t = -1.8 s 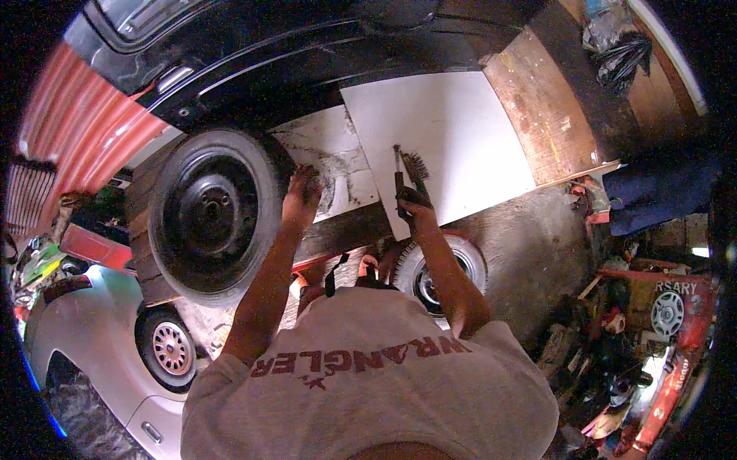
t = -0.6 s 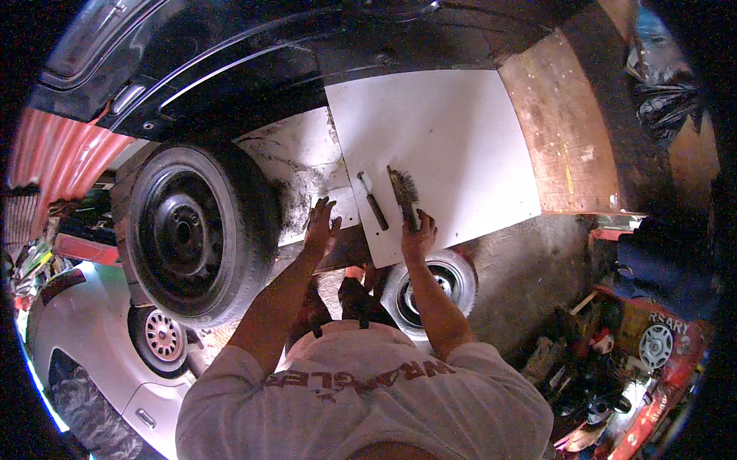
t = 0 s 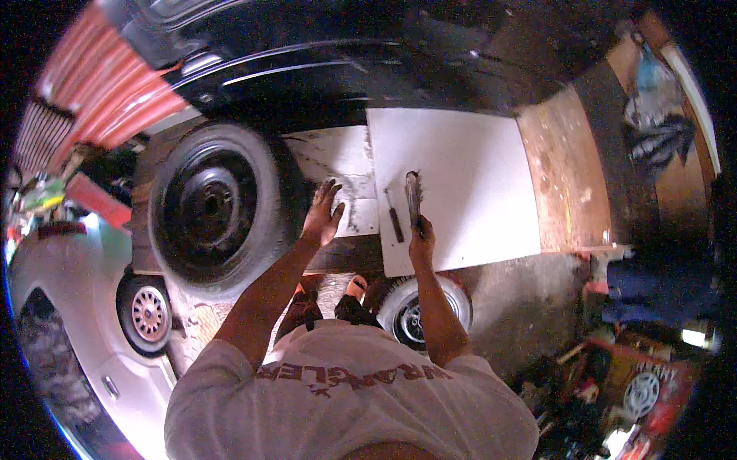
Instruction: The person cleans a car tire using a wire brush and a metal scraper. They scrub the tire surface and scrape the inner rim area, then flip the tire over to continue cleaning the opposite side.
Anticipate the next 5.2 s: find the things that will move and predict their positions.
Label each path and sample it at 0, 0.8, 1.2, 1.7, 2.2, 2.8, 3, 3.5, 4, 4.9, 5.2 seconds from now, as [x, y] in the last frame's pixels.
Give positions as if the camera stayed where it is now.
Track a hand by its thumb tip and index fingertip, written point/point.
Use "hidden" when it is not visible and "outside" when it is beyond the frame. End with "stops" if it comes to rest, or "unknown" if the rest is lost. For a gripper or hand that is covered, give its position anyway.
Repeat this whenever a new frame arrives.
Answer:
wire brush: [415, 201] [246, 171] [253, 172] [257, 150] [259, 165] [269, 196] [270, 160] [273, 192] [280, 195] [281, 177] [253, 152]
left hand: [342, 205]/[338, 186] [184, 217]/[171, 203] [179, 213]/[165, 200] [171, 213]/[160, 202] unknown
right hand: [414, 223]/[417, 216] [252, 191]/[262, 170] [258, 191]/[264, 172] [265, 168]/[265, 149] [273, 180]/[268, 160] [279, 211]/[282, 192] [280, 184]/[284, 164] [277, 222]/[287, 207] [280, 229]/[290, 208] [290, 204]/[292, 180] [263, 170]/[262, 149]

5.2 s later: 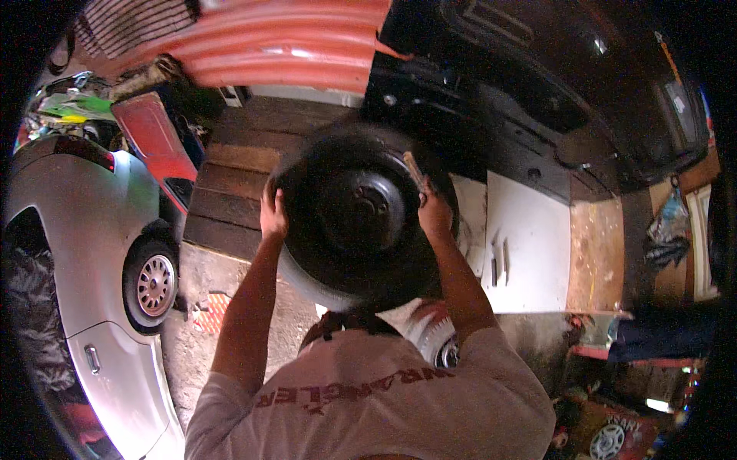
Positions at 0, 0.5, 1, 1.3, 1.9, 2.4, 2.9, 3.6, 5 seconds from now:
wire brush: [416, 175] [392, 158] [389, 153] [348, 160] [326, 179] [318, 197] [309, 210] [340, 250] [324, 234]
left hand: [279, 192]/[272, 181] [277, 203]/[265, 189] [272, 201]/[263, 189] [272, 203]/[263, 187] [251, 209]/[253, 197] [250, 228]/[254, 214] [247, 231]/[253, 215] [247, 226]/[253, 211] [260, 221]/[262, 212]
right hand: [421, 196]/[426, 176] [394, 181]/[394, 160] [394, 175]/[396, 154] [368, 177]/[366, 157] [349, 193]/[344, 173] [341, 206]/[334, 185] [332, 220]/[323, 201] [366, 254]/[349, 240] [344, 243]/[334, 224]

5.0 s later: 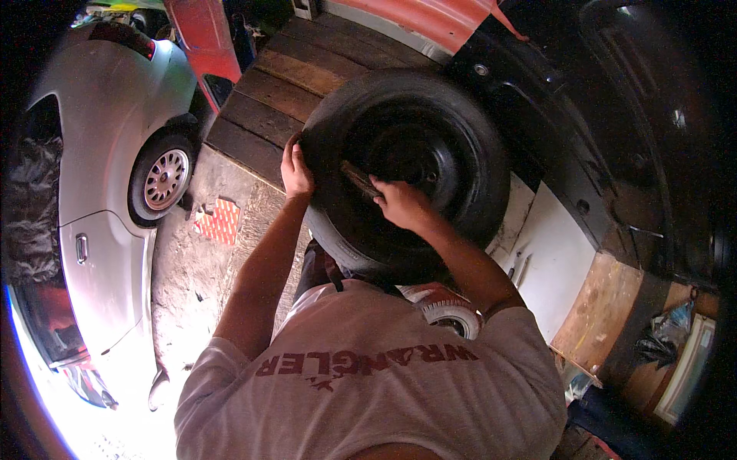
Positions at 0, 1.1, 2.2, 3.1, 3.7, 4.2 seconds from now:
wire brush: [360, 181] [435, 134] [417, 154] [434, 178] [435, 187] [442, 181]
left hand: [294, 145]/[299, 135] [324, 127]/[316, 114] [321, 127]/[316, 115] stops
right hand: [379, 198]/[375, 173] [431, 164]/[436, 137] [438, 184]/[435, 159] [455, 202]/[445, 177] stops

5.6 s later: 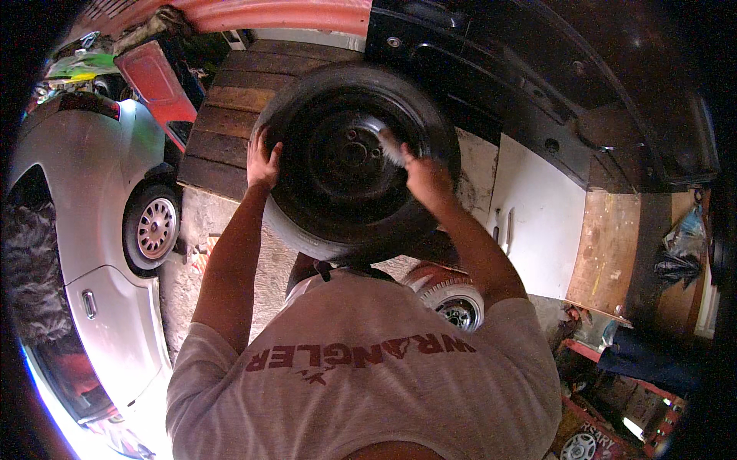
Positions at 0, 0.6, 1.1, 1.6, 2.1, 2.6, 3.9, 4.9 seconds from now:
wire brush: [394, 148] [378, 174] [368, 193] [354, 192] [335, 163] [352, 149] [346, 110] [364, 110]
right hand: [406, 175]/[400, 151] [401, 188]/[387, 167] [404, 204]/[384, 185] [374, 205]/[369, 181] [357, 185]/[354, 165] [370, 174]/[366, 152] [358, 114]/[363, 112] [393, 119]/[384, 104]

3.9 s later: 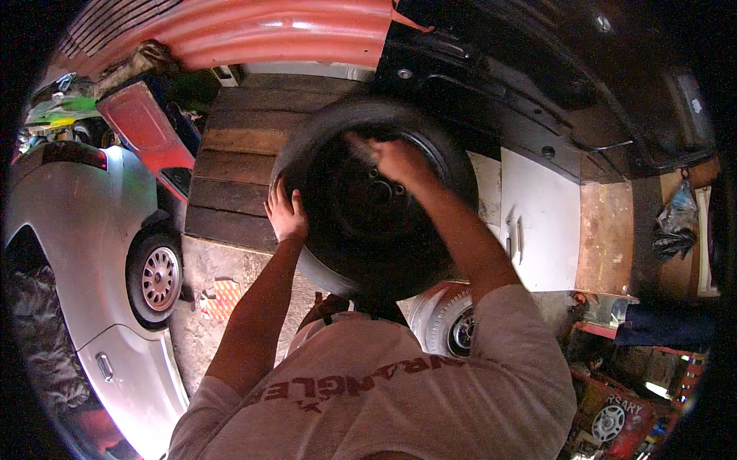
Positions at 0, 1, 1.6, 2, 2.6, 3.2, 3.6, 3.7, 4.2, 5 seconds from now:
wire brush: [360, 147] [374, 145] [380, 142] [397, 142] [434, 177] [431, 178] [436, 203] [436, 186] [439, 197] [431, 231]
left hand: [296, 190]/[282, 176] [303, 199]/[285, 182] [302, 197]/[282, 181] [299, 196]/[282, 180] [296, 194]/[282, 179] [299, 194]/[283, 179] [305, 186]/[287, 167] [312, 174]/[297, 151] [320, 166]/[310, 143] [305, 159]/[297, 141]
right hand: [375, 152]/[376, 148] [404, 151]/[394, 136] [407, 140]/[388, 131] [425, 160]/[413, 138] [449, 192]/[446, 168] [442, 202]/[444, 176] [441, 218]/[440, 184] [440, 208]/[438, 172] [437, 225]/[445, 188] [441, 242]/[443, 213]

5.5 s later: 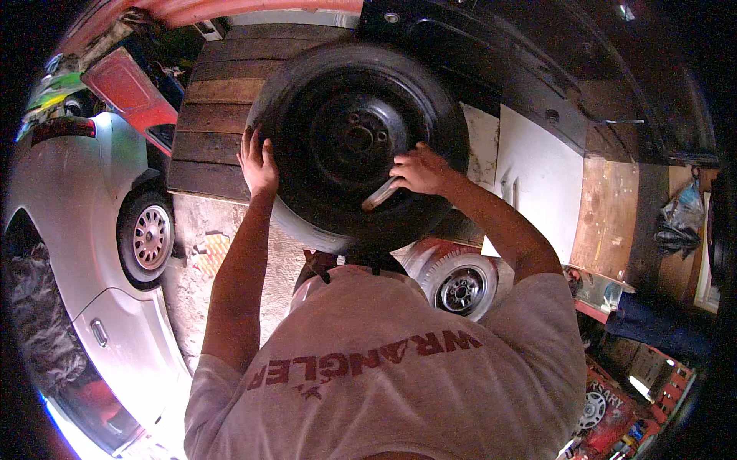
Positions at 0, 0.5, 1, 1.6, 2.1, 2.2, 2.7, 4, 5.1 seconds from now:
wire brush: [381, 194] [367, 196] [349, 195] [352, 197] [324, 180] [311, 163] [311, 121] [317, 118] [333, 100]
left hand: [264, 141]/[255, 126] [258, 143]/[250, 129] [251, 143]/[241, 131] [248, 144]/[246, 130] [243, 128]/[246, 116] [247, 126]/[250, 114] [254, 123]/[256, 112] unknown
right hand: [400, 189]/[399, 176] [387, 193]/[400, 182] [367, 195]/[385, 190] [366, 200]/[359, 184] [338, 201]/[332, 175] [321, 186]/[319, 158] [304, 150]/[314, 120] [314, 135]/[326, 116] [362, 99]/[354, 89]

